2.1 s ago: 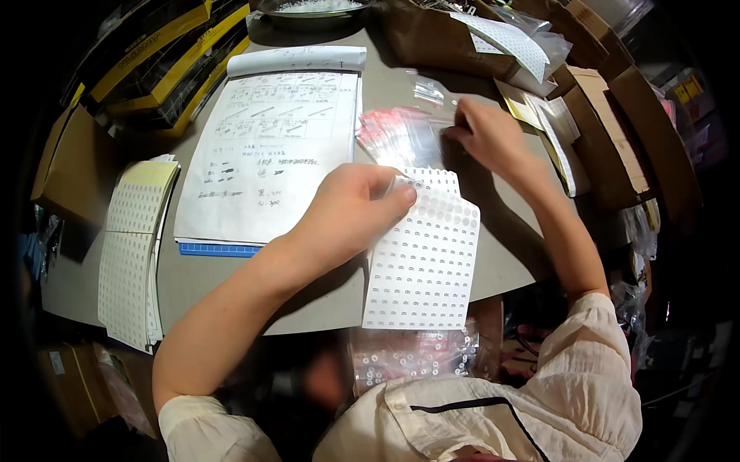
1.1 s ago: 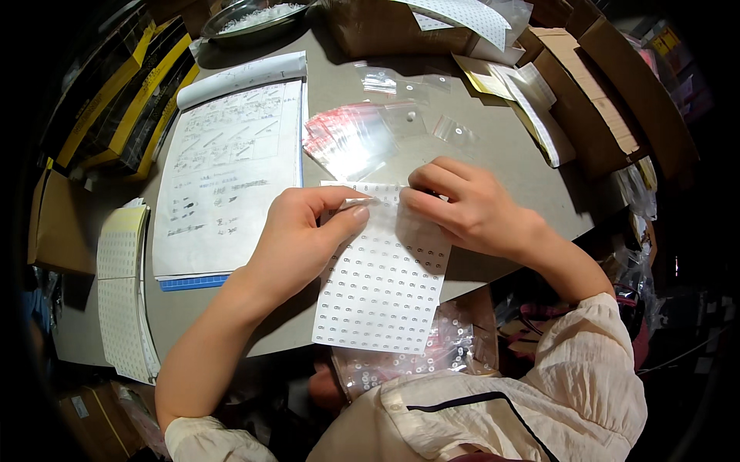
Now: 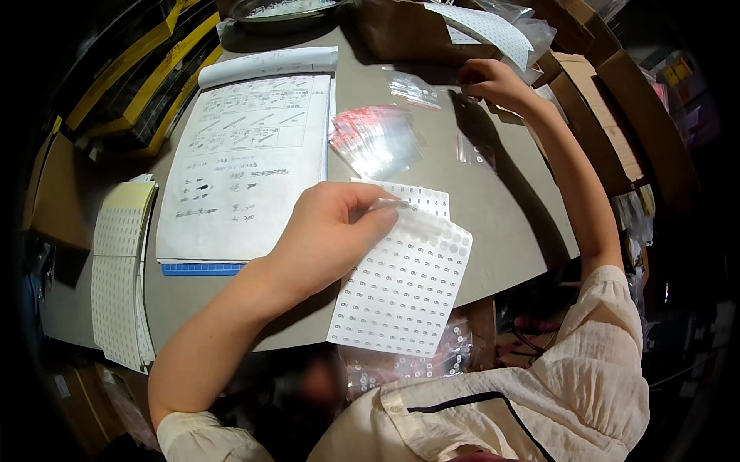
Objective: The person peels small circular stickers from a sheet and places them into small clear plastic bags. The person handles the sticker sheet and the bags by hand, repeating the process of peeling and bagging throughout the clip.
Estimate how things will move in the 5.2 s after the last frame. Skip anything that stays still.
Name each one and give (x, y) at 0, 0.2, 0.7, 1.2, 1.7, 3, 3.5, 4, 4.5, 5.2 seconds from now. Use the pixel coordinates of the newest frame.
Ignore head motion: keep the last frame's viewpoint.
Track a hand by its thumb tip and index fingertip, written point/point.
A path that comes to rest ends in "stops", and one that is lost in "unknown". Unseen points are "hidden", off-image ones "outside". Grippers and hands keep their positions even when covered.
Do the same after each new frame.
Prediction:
small clear zip bag: (466, 96) (464, 95) (456, 98) (468, 105) (462, 119) hidden hidden hidden hidden hidden
small clear zip bag: (425, 96) (425, 96) (425, 96) (425, 96) (425, 96) (419, 92) (465, 139) hidden hidden hidden
small clear zip bag: (404, 87) (404, 87) (404, 87) (404, 87) (404, 87) (404, 87) (404, 87) (404, 87) (407, 85) (434, 137)
left hand: (393, 218)/(397, 215) (391, 220)/(393, 217) (391, 220)/(394, 216) (388, 213)/(394, 214) (389, 216)/(396, 213) (388, 204)/(389, 206) (392, 215)/(397, 215) (395, 221)/(396, 217) (394, 214)/(395, 210) (393, 222)/(394, 216)
right hand: (464, 90)/(464, 84) (459, 86)/(456, 78) (457, 92)/(456, 79) (478, 115)/(465, 104) (470, 117)/(467, 98) (440, 101)/(428, 77) (469, 132)/(463, 102) (459, 135)/(450, 108) (428, 96)/(417, 72) (434, 127)/(438, 131)

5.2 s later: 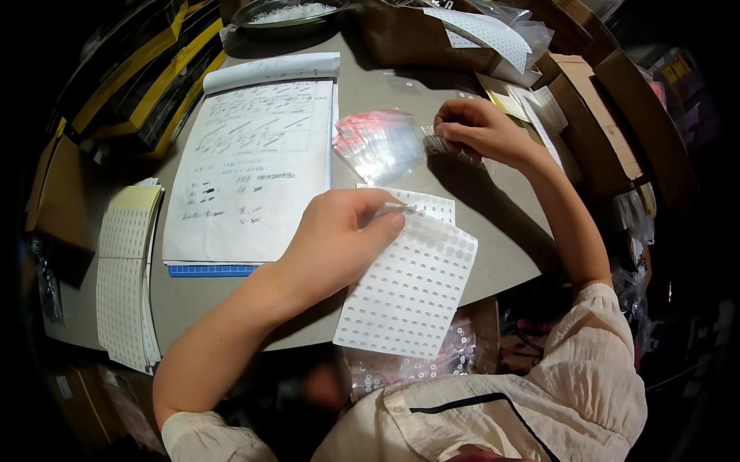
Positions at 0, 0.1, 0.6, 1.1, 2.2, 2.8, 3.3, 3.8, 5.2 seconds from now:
white sheet of round number stickers: (406, 284) (409, 284) (408, 287) (405, 276) (411, 272) (328, 186) (322, 194) (334, 194) (339, 158)
second white sheet of number stickers: (427, 207) (428, 208) (433, 210) (428, 195) (427, 192) (384, 149) (383, 160) (391, 162) (391, 101)
small clear zip bag: (402, 82) (402, 82) (402, 82) (402, 82) (402, 82) (402, 82) (402, 82) (402, 82) (472, 99)
left hand: (400, 223)/(400, 218) (401, 222)/(401, 218) (401, 226)/(404, 222) (400, 213)/(405, 210) (398, 212)/(400, 207) (262, 114)/(276, 107) (268, 116)/(283, 111) (276, 117)/(294, 115) (257, 98)/(272, 96)
right hand: (439, 130)/(443, 135) (433, 135)/(438, 134) (429, 179)/(433, 164) (422, 123)/(422, 108) (437, 167)/(437, 120) (472, 311)/(468, 235) (456, 314)/(437, 226) (447, 301)/(440, 220) (457, 132)/(461, 105)

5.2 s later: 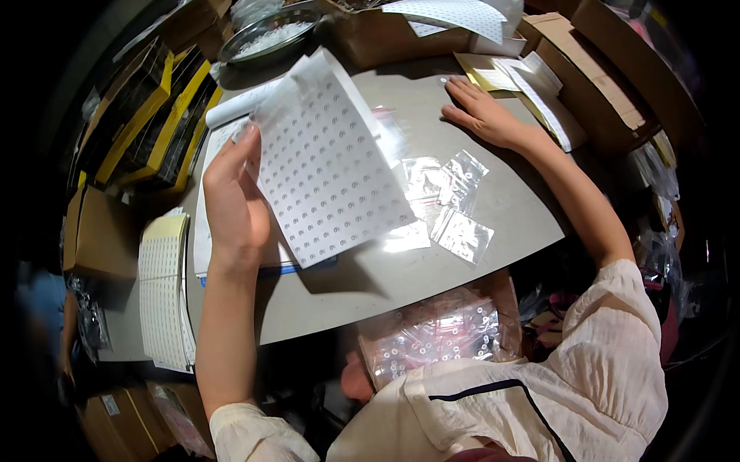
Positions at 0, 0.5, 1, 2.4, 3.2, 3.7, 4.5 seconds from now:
white sheet of round number stickers: (326, 164) (317, 148) (325, 152) (374, 227) (396, 249) (400, 250) (401, 271)
second white sheet of number stickers: (361, 104) (374, 107) (382, 112) hidden (414, 171) (416, 174) (432, 193)
small clear zip bag: (447, 81) (436, 126) hidden hidden hidden hidden hidden
left hand: (244, 131)/(258, 125) (232, 121)/(241, 112) (238, 120)/(248, 115) (318, 164)/(330, 152) (382, 183)/(382, 209) (383, 194)/(390, 211) (380, 214)/(394, 198)
right hand: (446, 115)/(448, 88) (457, 138)/(445, 124) (437, 233)/(418, 180) (606, 440)/(566, 454) outside outside/(564, 453) (429, 182)/(412, 157)

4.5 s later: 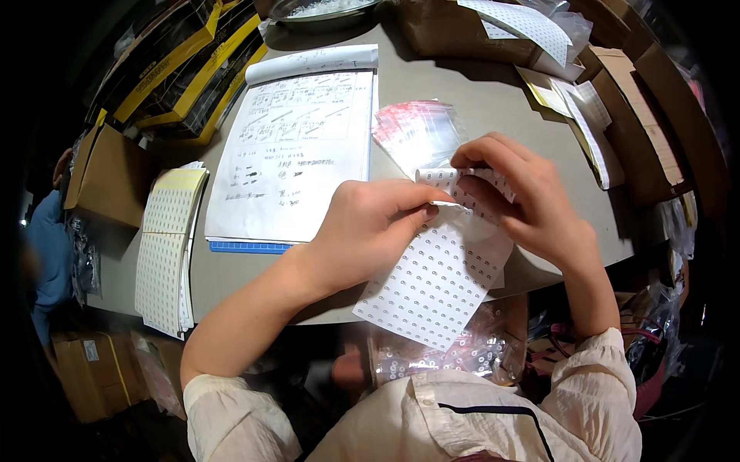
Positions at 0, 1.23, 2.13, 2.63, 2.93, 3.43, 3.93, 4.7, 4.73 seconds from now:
white sheet of round number stickers: (432, 275) (434, 270) (433, 274) (427, 285) (431, 274) (428, 296) (428, 297) (434, 285) (435, 285)
second white sheet of number stickers: (480, 202) (471, 196) (473, 201) (496, 257) (472, 181) (486, 206) (486, 204) (479, 199) (480, 211)
small clear zip bag: hidden (473, 126) (499, 129) (523, 134) stops
small clear zip bag: hidden hidden hidden (466, 120) (466, 124) (465, 130) (502, 137) stops
left hand: (423, 212)/(440, 199) (426, 203)/(435, 197) (425, 205)/(430, 202) (425, 215)/(430, 215) (427, 205)/(439, 202) (434, 231)/(446, 227) (434, 231)/(445, 226) (436, 212)/(447, 204) (435, 212)/(446, 205)
right hand: (477, 189)/(469, 160) (483, 125)/(497, 113) (442, 166)/(441, 147) (444, 189)/(440, 177) (461, 127)/(458, 120) (457, 126)/(461, 121) (473, 113)/(475, 107) (489, 188)/(474, 163) (485, 192)/(468, 165)

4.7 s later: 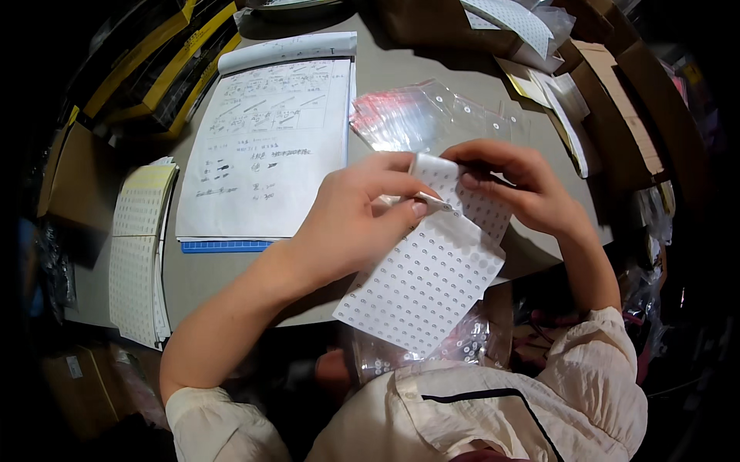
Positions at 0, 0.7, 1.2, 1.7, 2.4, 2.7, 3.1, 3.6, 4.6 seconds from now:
white sheet of round number stickers: (421, 280) (404, 284) (412, 276) (413, 275) (418, 277) (419, 282) (419, 281) (418, 280) (420, 270)
second white sheet of number stickers: (465, 202) (433, 189) (459, 207) (459, 206) (452, 197) (429, 190) (463, 208) (461, 206) (460, 199)
small clear zip bag: (501, 125) (501, 125) (515, 118) (498, 128) (519, 126) (519, 126) (519, 126) (519, 126) hidden
small clear zip bag: (458, 111) (458, 111) (458, 111) (458, 111) (458, 111) (458, 111) (473, 98) (464, 103) hidden
left hand: (419, 204)/(429, 196) (414, 202)/(414, 204) (416, 202)/(417, 208) (421, 202)/(418, 212) (419, 203)/(418, 206) (414, 201)/(416, 207) (423, 202)/(419, 213) (423, 205)/(418, 212) (414, 200)/(412, 205)
right hand: (469, 183)/(451, 156) (459, 212)/(456, 200) (521, 115)/(525, 119) (507, 131)/(507, 123) (440, 199)/(441, 177) (446, 214)/(442, 200) (479, 94)/(482, 100) (463, 96)/(462, 89) (471, 106)/(477, 69)

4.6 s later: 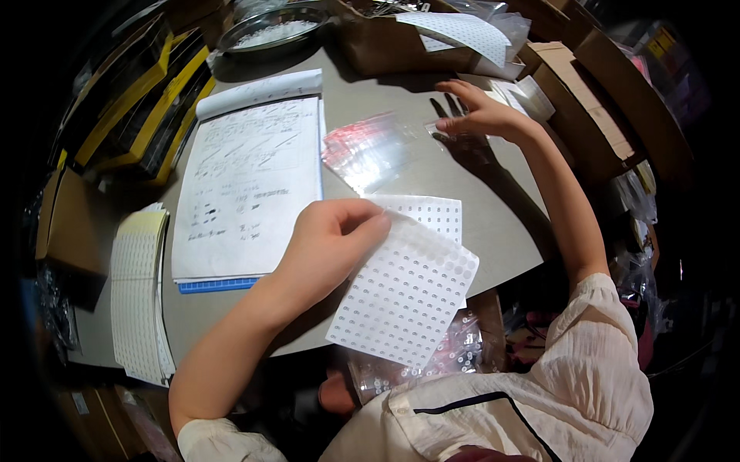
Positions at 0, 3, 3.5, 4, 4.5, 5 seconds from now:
white sheet of round number stickers: (402, 289) hidden hidden (257, 301) (317, 250) (357, 205)
second white sheet of number stickers: (431, 217) hidden hidden hidden (319, 134) (410, 163)
cardboard box of labelled bags: (430, 356) (417, 341) (402, 347) (398, 355) (419, 358) (419, 358)
right hand: (437, 124)/(441, 85) (420, 362)/(401, 355) (432, 360)/(400, 356) (455, 351)/(417, 347) (369, 187)/(363, 136) (401, 137)/(395, 130)

